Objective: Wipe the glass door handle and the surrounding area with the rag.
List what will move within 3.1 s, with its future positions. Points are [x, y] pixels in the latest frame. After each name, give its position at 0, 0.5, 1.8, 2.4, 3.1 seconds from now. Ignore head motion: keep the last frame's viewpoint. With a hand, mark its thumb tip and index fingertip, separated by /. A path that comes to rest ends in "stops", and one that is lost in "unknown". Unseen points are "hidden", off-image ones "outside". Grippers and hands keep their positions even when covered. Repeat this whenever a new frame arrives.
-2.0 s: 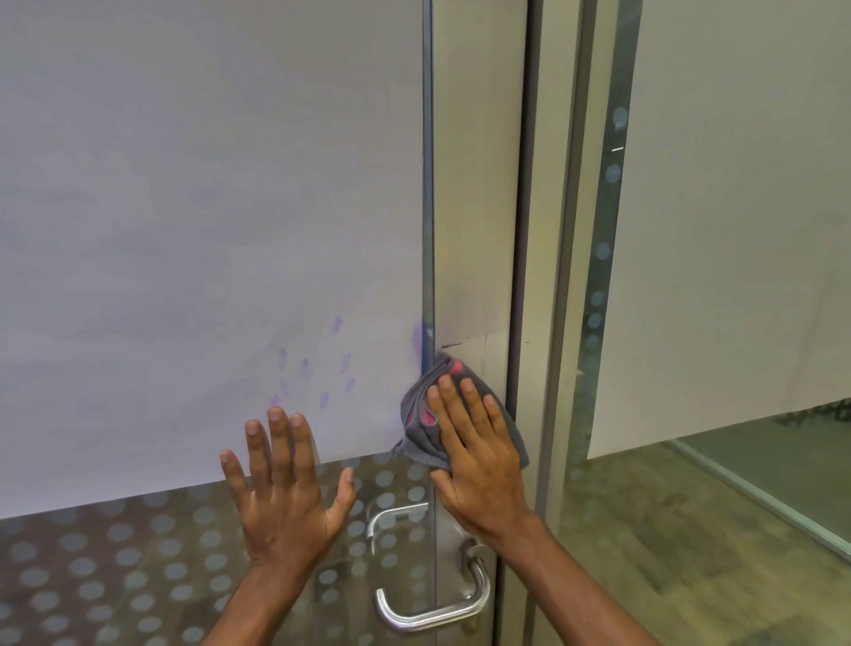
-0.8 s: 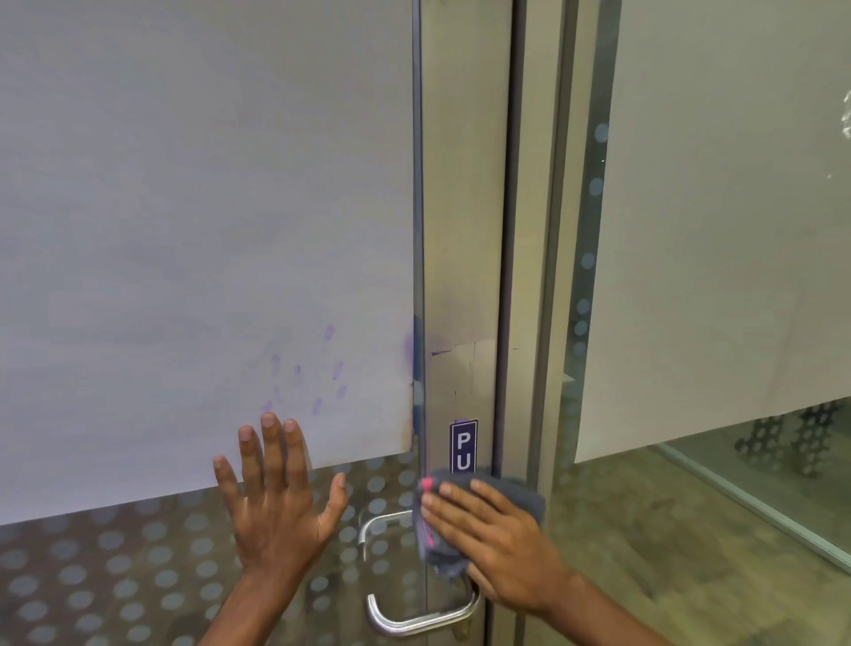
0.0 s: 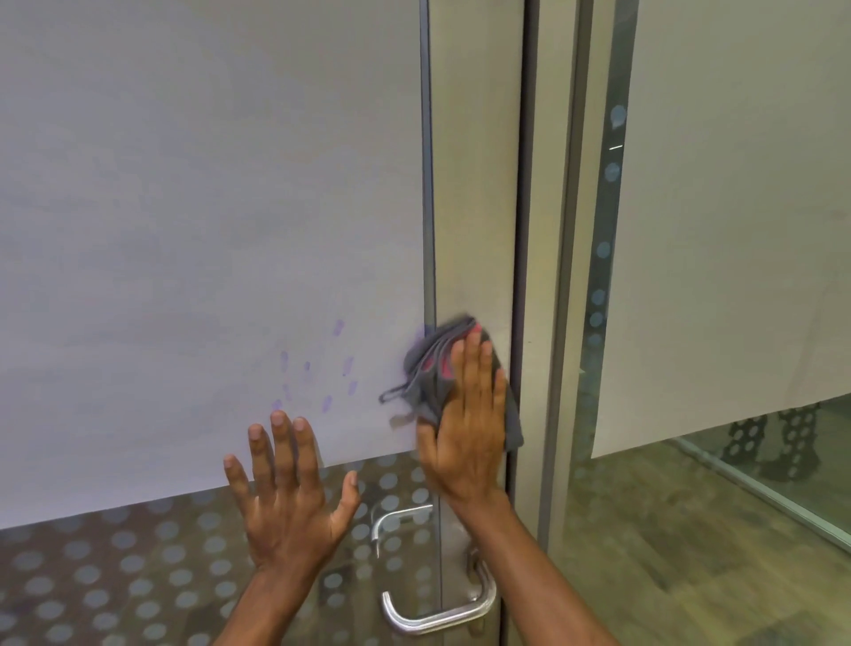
gray rag with pink markings: [456, 382] [474, 468] [501, 544] [482, 376] [487, 575]
right hand: [427, 398]/[474, 340] [447, 484]/[493, 432] [491, 562]/[452, 524] [470, 402]/[495, 332] [499, 597]/[464, 547]

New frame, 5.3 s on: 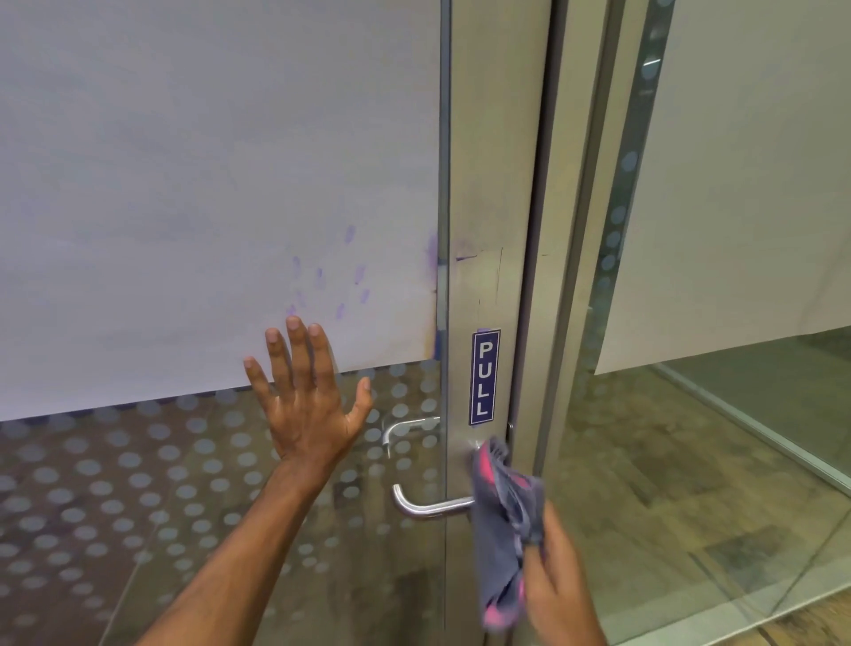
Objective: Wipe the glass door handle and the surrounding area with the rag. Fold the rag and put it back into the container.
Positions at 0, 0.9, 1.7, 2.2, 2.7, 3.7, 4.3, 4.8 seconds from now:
gray rag with pink markings: [504, 526] [472, 520] [537, 496] [564, 611] outside hidden hidden hidden
left hand: [362, 372]/[307, 324] [361, 371]/[305, 323] [529, 527]/[519, 479] unknown
right hand: [523, 511]/[499, 472] [458, 539]/[433, 520] [532, 504]/[542, 465] unknown

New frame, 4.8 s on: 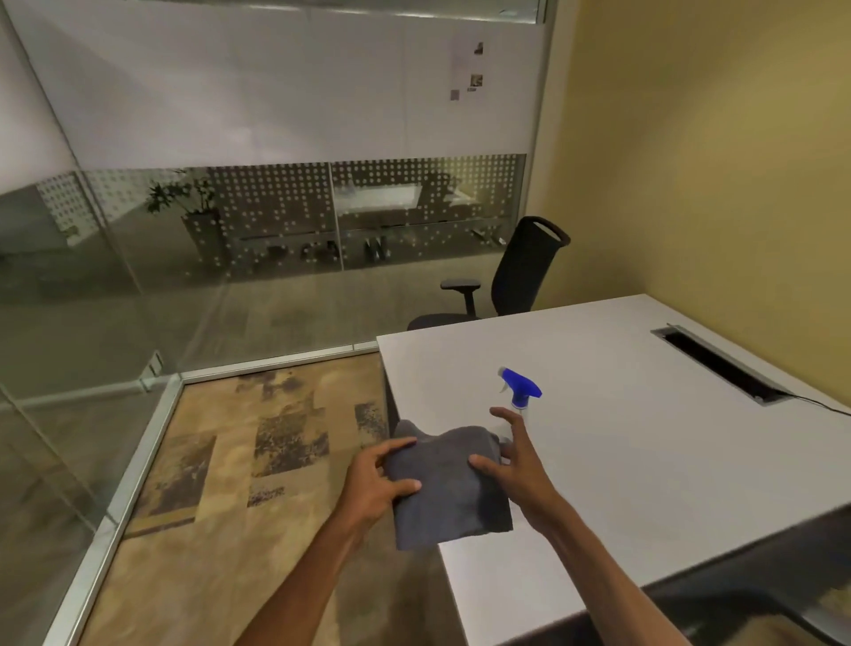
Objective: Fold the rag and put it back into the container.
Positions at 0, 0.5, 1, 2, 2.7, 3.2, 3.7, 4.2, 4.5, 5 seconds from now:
gray rag with pink markings: [447, 485] [466, 449] [500, 465] [472, 456] [465, 471] [467, 476] stops
left hand: [424, 491]/[414, 438] [439, 449]/[437, 427] [482, 431]/[484, 423] [454, 444]/[434, 429] [442, 455]/[440, 448] [443, 462]/[439, 449] [481, 491]/[462, 465] [487, 503]/[457, 466] [481, 503]/[457, 461] [473, 497]/[455, 463]
right hand: [468, 455]/[481, 419] [486, 451]/[483, 425] [506, 469]/[492, 445] [474, 455]/[488, 450] [468, 478]/[477, 476] [469, 479]/[465, 439] [477, 491]/[466, 452] [479, 491]/[461, 467] [475, 489]/[466, 454] [472, 471]/[465, 462]

